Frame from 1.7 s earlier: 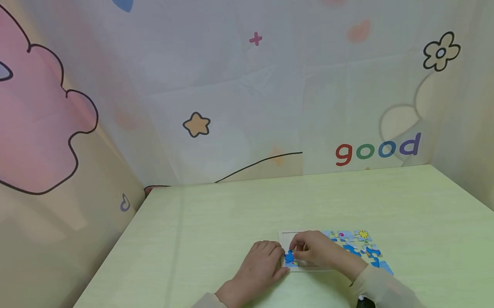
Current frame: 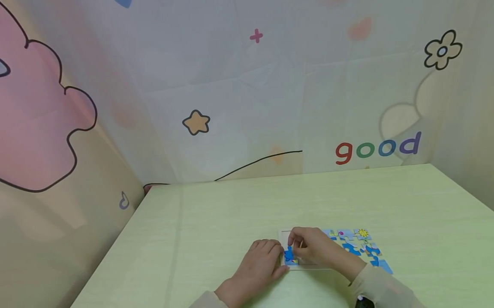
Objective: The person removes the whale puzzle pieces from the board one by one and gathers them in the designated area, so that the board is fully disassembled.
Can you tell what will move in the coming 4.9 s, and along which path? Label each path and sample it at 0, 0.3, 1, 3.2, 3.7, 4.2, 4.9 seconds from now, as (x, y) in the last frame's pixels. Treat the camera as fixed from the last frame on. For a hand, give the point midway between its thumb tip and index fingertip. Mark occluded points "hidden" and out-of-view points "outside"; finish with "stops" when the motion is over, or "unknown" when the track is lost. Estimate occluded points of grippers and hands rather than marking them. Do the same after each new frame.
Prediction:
blue whale jigsaw piece: (290, 256) (291, 256) (300, 246) (341, 262) (339, 264) (338, 265) hidden
right hand: (292, 242) (292, 241) (299, 234) (334, 247) stops

